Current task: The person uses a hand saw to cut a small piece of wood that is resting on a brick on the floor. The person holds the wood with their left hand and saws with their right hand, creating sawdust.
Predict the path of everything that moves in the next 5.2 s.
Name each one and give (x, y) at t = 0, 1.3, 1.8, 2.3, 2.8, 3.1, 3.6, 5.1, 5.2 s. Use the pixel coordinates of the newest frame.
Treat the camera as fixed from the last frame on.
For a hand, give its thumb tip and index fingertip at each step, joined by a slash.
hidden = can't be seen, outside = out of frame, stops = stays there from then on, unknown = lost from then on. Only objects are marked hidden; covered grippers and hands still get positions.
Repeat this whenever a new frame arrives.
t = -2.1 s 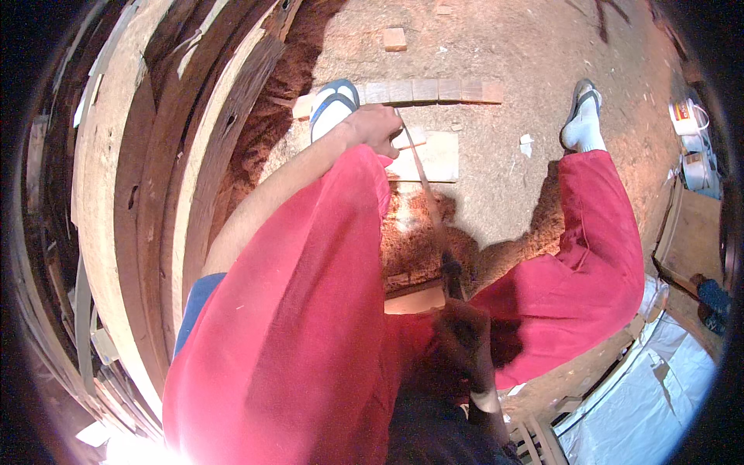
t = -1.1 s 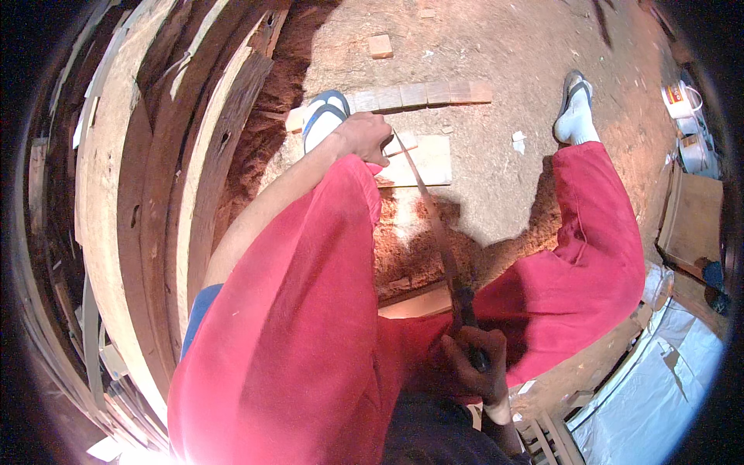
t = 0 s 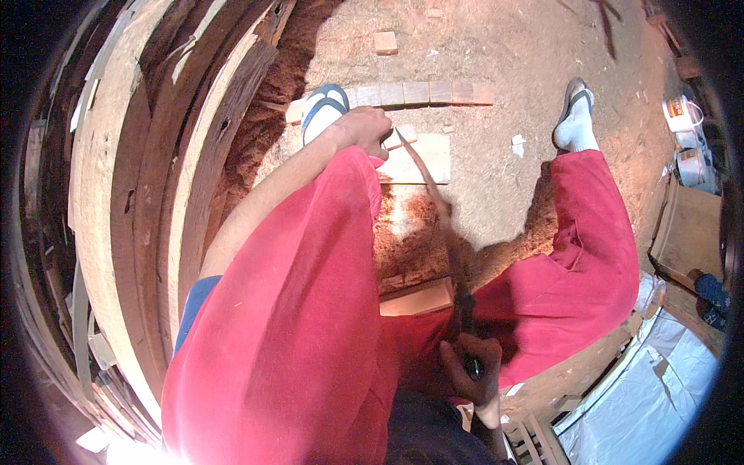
hand saw with dark handle: (451, 250) (439, 235) (427, 232) (425, 228) (430, 232) (437, 242) (426, 220) (428, 236) (443, 250)
right hand: (446, 348)/(461, 363) (459, 324)/(466, 332) (441, 322)/(455, 336) (439, 321)/(451, 335) (446, 332)/(450, 329) (446, 344)/(462, 336) (439, 305)/(441, 316) (429, 316)/(435, 326) (442, 348)/(450, 355)

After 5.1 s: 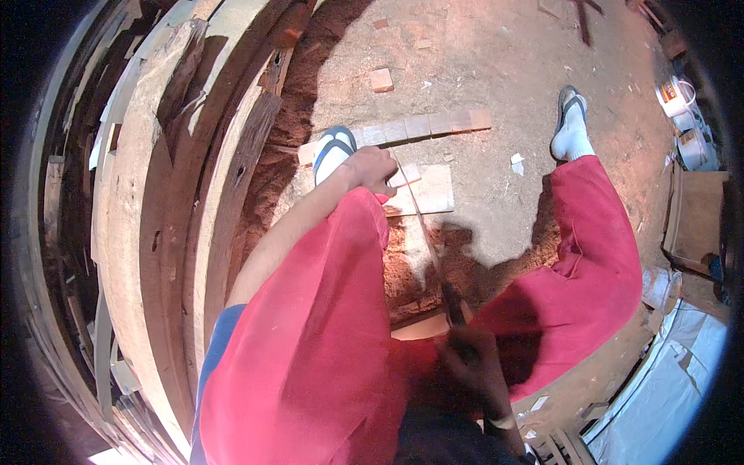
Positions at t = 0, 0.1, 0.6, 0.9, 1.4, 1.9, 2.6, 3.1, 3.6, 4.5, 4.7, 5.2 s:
hand saw with dark handle: (435, 258) (450, 270) (439, 250) (447, 259) (433, 247) (447, 265) (445, 266) (450, 263) (444, 253) (436, 245) (428, 246) (432, 240)
left hand: (392, 189)/(380, 174) (393, 186)/(381, 171) (394, 184)/(382, 169) (392, 187)/(382, 170) (392, 186)/(384, 168) (394, 185)/(385, 170) (394, 188)/(384, 169) (395, 186)/(386, 168) (395, 186)/(386, 169) (256, 101)/(251, 75) unknown
right hand: (441, 332)/(447, 341) (455, 362)/(463, 368) (450, 332)/(460, 332) (452, 348)/(462, 346) (445, 344)/(456, 341) (462, 361)/(474, 351) (464, 356)/(475, 344) (462, 346)/(478, 334) (458, 328)/(476, 317) (439, 315)/(449, 323) (439, 328)/(451, 338) (443, 325)/(452, 315)

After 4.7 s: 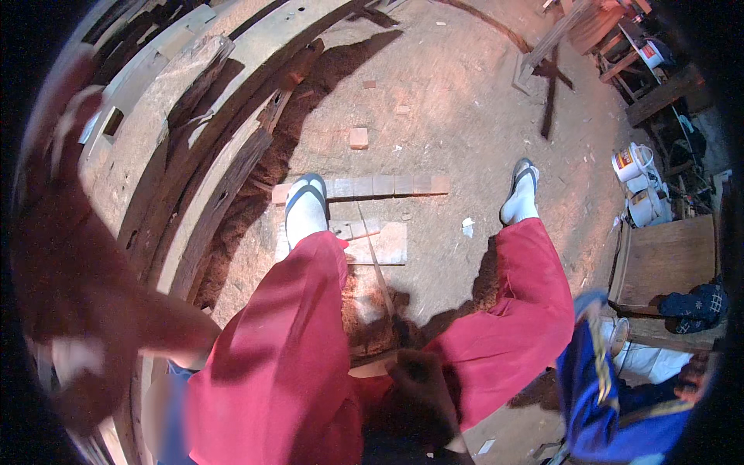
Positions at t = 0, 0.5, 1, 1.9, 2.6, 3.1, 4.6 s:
left hand: (80, 258)/(82, 133) outside outside (346, 233)/(342, 211) (347, 237)/(343, 219) (350, 232)/(343, 221) (352, 240)/(343, 223)
right hand: (391, 365)/(401, 375) (393, 365)/(401, 357) (392, 375)/(400, 364) (392, 377)/(395, 361) (397, 362)/(417, 350) stops

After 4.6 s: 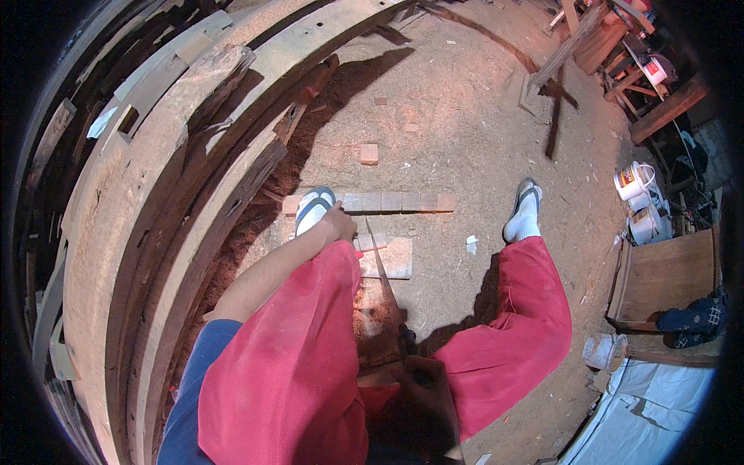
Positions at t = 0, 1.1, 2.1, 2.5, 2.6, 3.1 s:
hand saw with dark handle: (389, 299) (385, 298) (389, 306) (400, 315) stops
left hand: (351, 253)/(341, 235) (349, 251)/(340, 236) (344, 236)/(343, 235) (343, 242)/(348, 229) (338, 241)/(343, 225) (332, 230)/(334, 219)
right hand: (391, 378)/(411, 363) (389, 376)/(408, 364) (420, 374)/(423, 356) (503, 347)/(519, 315) (544, 334)/(567, 304) (543, 311)/(551, 300)

